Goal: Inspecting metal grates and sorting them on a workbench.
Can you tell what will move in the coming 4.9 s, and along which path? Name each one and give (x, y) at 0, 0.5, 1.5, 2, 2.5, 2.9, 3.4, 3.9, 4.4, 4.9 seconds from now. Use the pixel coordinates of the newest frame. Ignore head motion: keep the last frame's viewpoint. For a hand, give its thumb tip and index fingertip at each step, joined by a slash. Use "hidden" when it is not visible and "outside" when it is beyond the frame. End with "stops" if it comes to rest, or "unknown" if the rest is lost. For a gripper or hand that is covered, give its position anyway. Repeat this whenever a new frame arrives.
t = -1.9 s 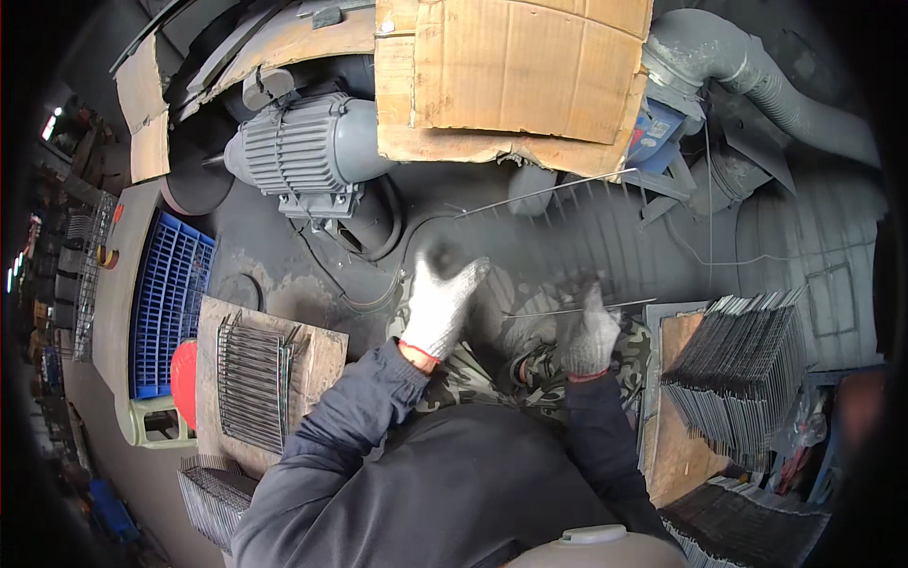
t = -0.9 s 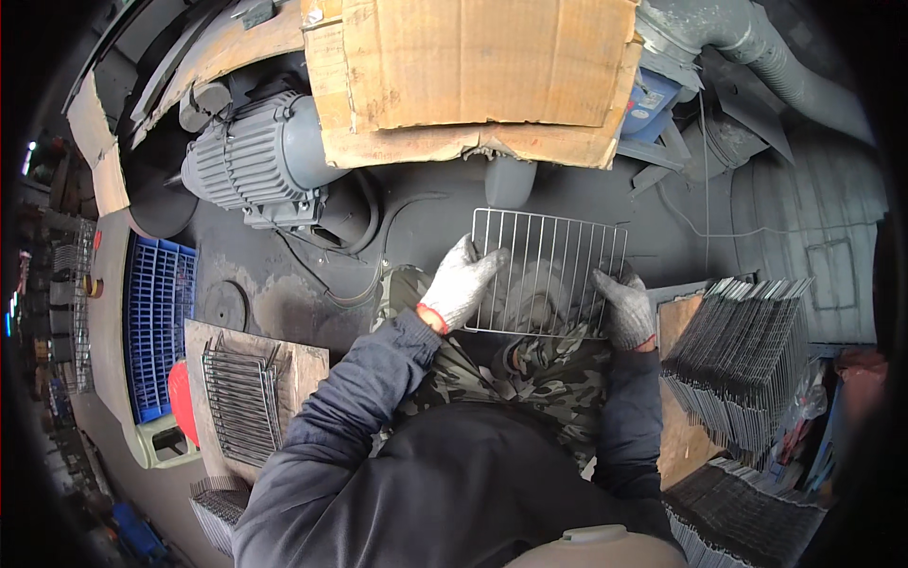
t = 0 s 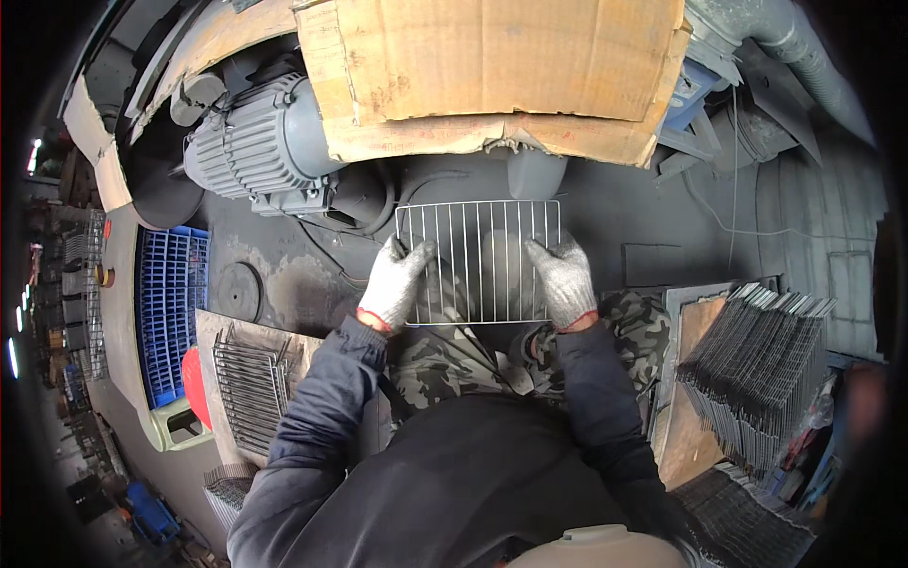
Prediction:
metal wire grate: (480, 263) (485, 262) (614, 285) (536, 318) (476, 259) (623, 270) (574, 326) (534, 331) (523, 324) (517, 276)
left hand: (439, 244)/(439, 239) (442, 245)/(439, 243) (567, 261)/(568, 247) (478, 321)/(468, 303) (420, 262)/(429, 258) (573, 268)/(575, 258) (518, 320)/(516, 299) (482, 321)/(478, 308) (475, 308)/(458, 310) (458, 279)/(453, 269)
right hand: (541, 239)/(543, 246) (542, 241)/(542, 246) (673, 289)/(668, 271) (598, 336)/(603, 312) (538, 274)/(530, 270) (683, 300)/(680, 286) (622, 373)/(633, 354) (594, 363)/(604, 341) (586, 347)/(590, 325) (569, 296)/(580, 277)

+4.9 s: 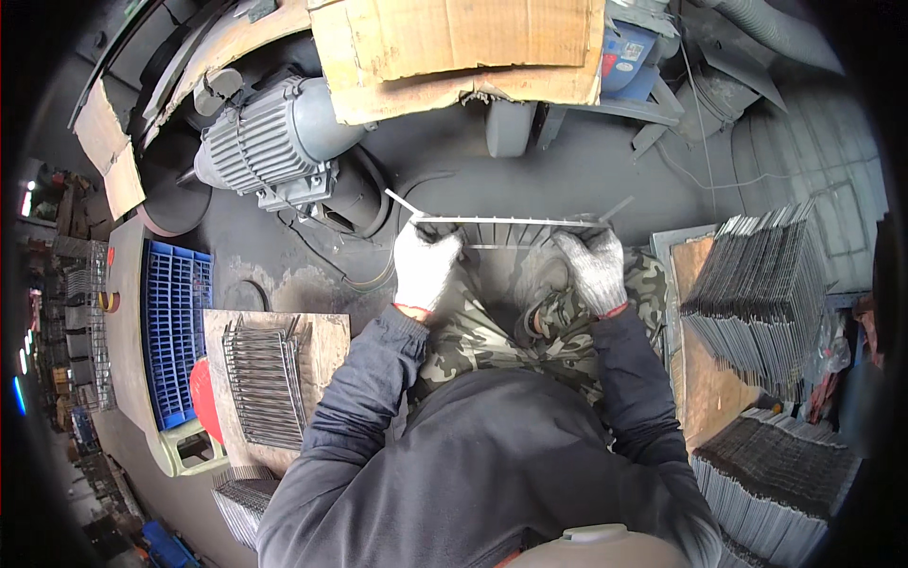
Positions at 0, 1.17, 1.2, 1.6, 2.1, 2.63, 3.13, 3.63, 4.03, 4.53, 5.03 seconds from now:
metal wire grate: (508, 233) (555, 207) (552, 207) (473, 217) (875, 239) (815, 283) (812, 290) (806, 293) (806, 293) (806, 293) hidden
left hand: (454, 237)/(448, 228) (502, 207)/(496, 197) (500, 208)/(495, 198) (434, 222)/(427, 212) (272, 304)/(258, 276) (219, 357)/(223, 355) (216, 346)/(222, 345) (213, 343)/(214, 352) (216, 332)/(221, 338) (209, 334)/(211, 337) (194, 317)/(190, 310)
right hand: (558, 240)/(565, 222) (587, 183)/(591, 180) (587, 182)/(591, 177) (510, 188)/(514, 184) unknown

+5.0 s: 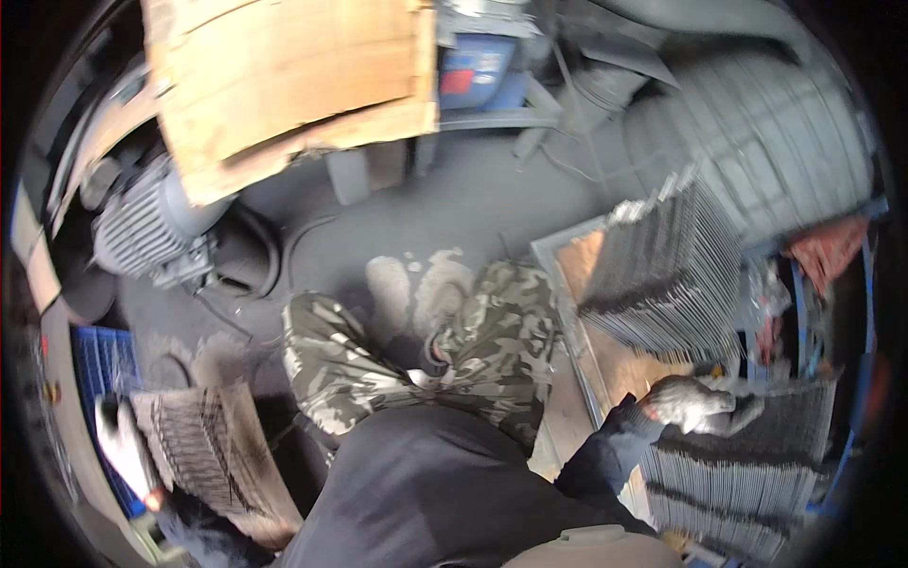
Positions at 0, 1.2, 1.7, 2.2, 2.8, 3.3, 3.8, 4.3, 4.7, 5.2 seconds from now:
metal wire grate: (182, 443) (393, 256) (413, 258) (418, 254) (377, 270) (411, 262) (445, 252) (271, 305) (306, 302) (287, 248)
left hand: (119, 406)/(114, 399) (343, 255)/(340, 258) (359, 250)/(350, 255) (364, 246)/(359, 247) (329, 259)/(323, 270) (360, 245)/(355, 254) (387, 228)/(386, 239) (211, 327)/(214, 324) (283, 354)/(259, 334) (231, 319)/(219, 310)
right hand: (728, 375)/(753, 388) (421, 212)/(423, 212) (436, 214)/(438, 208) (442, 205)/(445, 193) (401, 218)/(406, 228) (455, 238)/(450, 233) (485, 232)/(483, 220) (327, 283)/(312, 260) (310, 323)/(298, 298) (340, 258)/(347, 227)

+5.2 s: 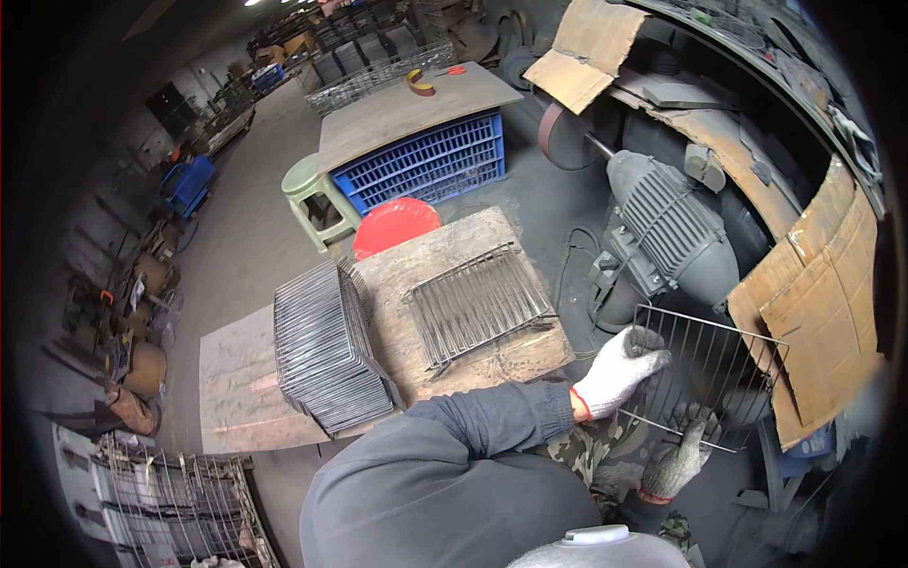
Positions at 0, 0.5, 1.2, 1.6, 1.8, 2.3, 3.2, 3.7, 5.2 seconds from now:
metal wire grate: (698, 378) (682, 447) (683, 429) (671, 418) (688, 447) (684, 438) (687, 436) (671, 418) (683, 404)
left hand: (662, 358)/(655, 338) (674, 413)/(669, 402) (684, 394)/(679, 388) (677, 390)/(670, 384) (690, 415)/(678, 407) (688, 407)/(680, 401) (687, 403)/(683, 404) (650, 358)/(655, 346) (664, 358)/(670, 365)
right hand: (702, 425)/(714, 416) (705, 467)/(706, 463) (710, 446)/(713, 445) (702, 436)/(703, 437) (715, 462)/(713, 462) (713, 450)/(705, 456) (710, 464)/(702, 464) (709, 458)/(708, 448) (713, 434)/(703, 435)

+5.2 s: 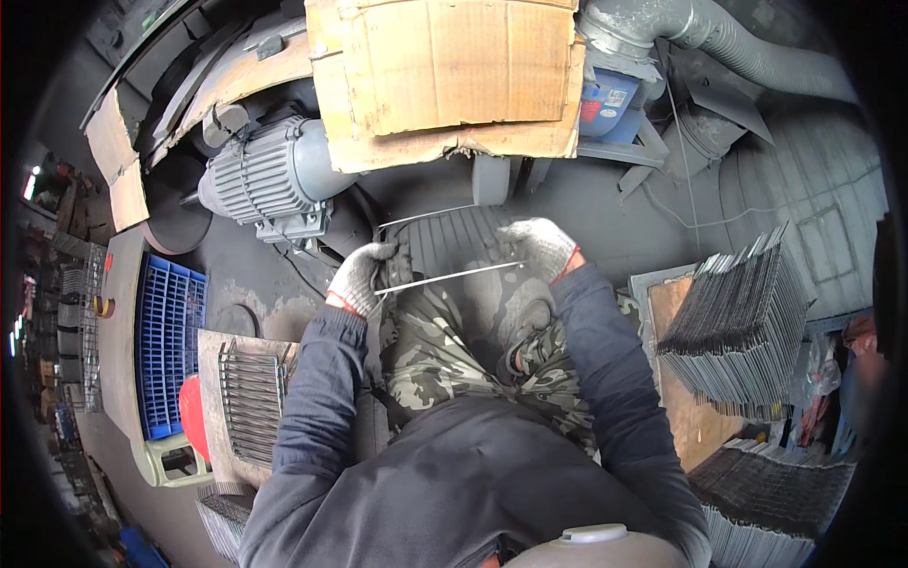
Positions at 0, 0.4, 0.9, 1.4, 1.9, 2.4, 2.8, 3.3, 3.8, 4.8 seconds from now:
metal wire grate: (447, 248) (575, 252) (842, 319) (799, 307) (787, 312) (786, 311) hidden hidden hidden hidden
metal wire grate: hidden hidden hidden (246, 391) (246, 391) (238, 392) (325, 329) (481, 269) (475, 263) (460, 273)
left hand: (386, 250)/(399, 245) (522, 247)/(534, 243) (314, 309)/(309, 288) (213, 374)/(200, 370) (206, 369)/(204, 365) (187, 371)/(185, 367) (271, 299)/(263, 268) (437, 258)/(398, 218) (434, 249)/(431, 250) (425, 251)/(423, 255)
right hand: (502, 228)/(495, 239) (636, 261)/(628, 265) (822, 404)/(840, 390) (797, 364)/(807, 325) (772, 345)/(794, 331) (763, 350)/(785, 334) (566, 320)/(606, 275) (521, 251)/(522, 245) (515, 237)/(516, 237) (506, 240)/(507, 236)

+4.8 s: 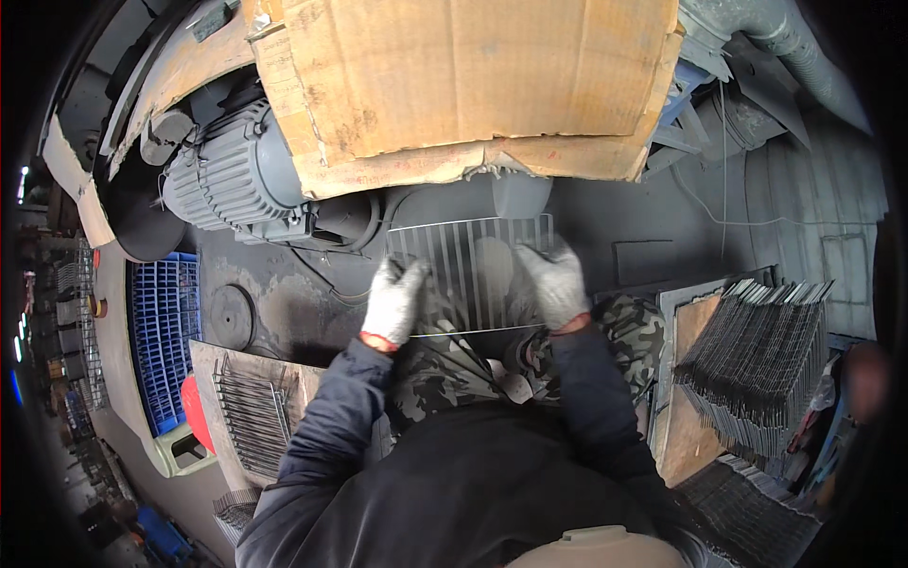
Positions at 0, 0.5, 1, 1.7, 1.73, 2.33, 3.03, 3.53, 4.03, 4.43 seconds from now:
metal wire grate: (472, 275) (479, 275) (514, 272) (526, 331) (530, 333) (519, 306) (520, 268) (496, 255) (536, 254) (475, 277)
left hand: (433, 261)/(429, 261) (436, 255)/(434, 260) (465, 249)/(466, 250) (450, 335)/(444, 318) (452, 337)/(446, 320) (444, 333)/(436, 309) (465, 276)/(452, 272) (454, 246)/(441, 249) (490, 247)/(477, 247) (421, 272)/(414, 264)
right hand: (530, 250)/(531, 242) (552, 249)/(543, 245) (591, 245)/(575, 246) (579, 336)/(600, 305) (585, 339)/(614, 309) (587, 340)/(617, 312) (575, 268)/(585, 251) (548, 227)/(554, 216) (581, 225)/(582, 222) (522, 257)/(538, 231)

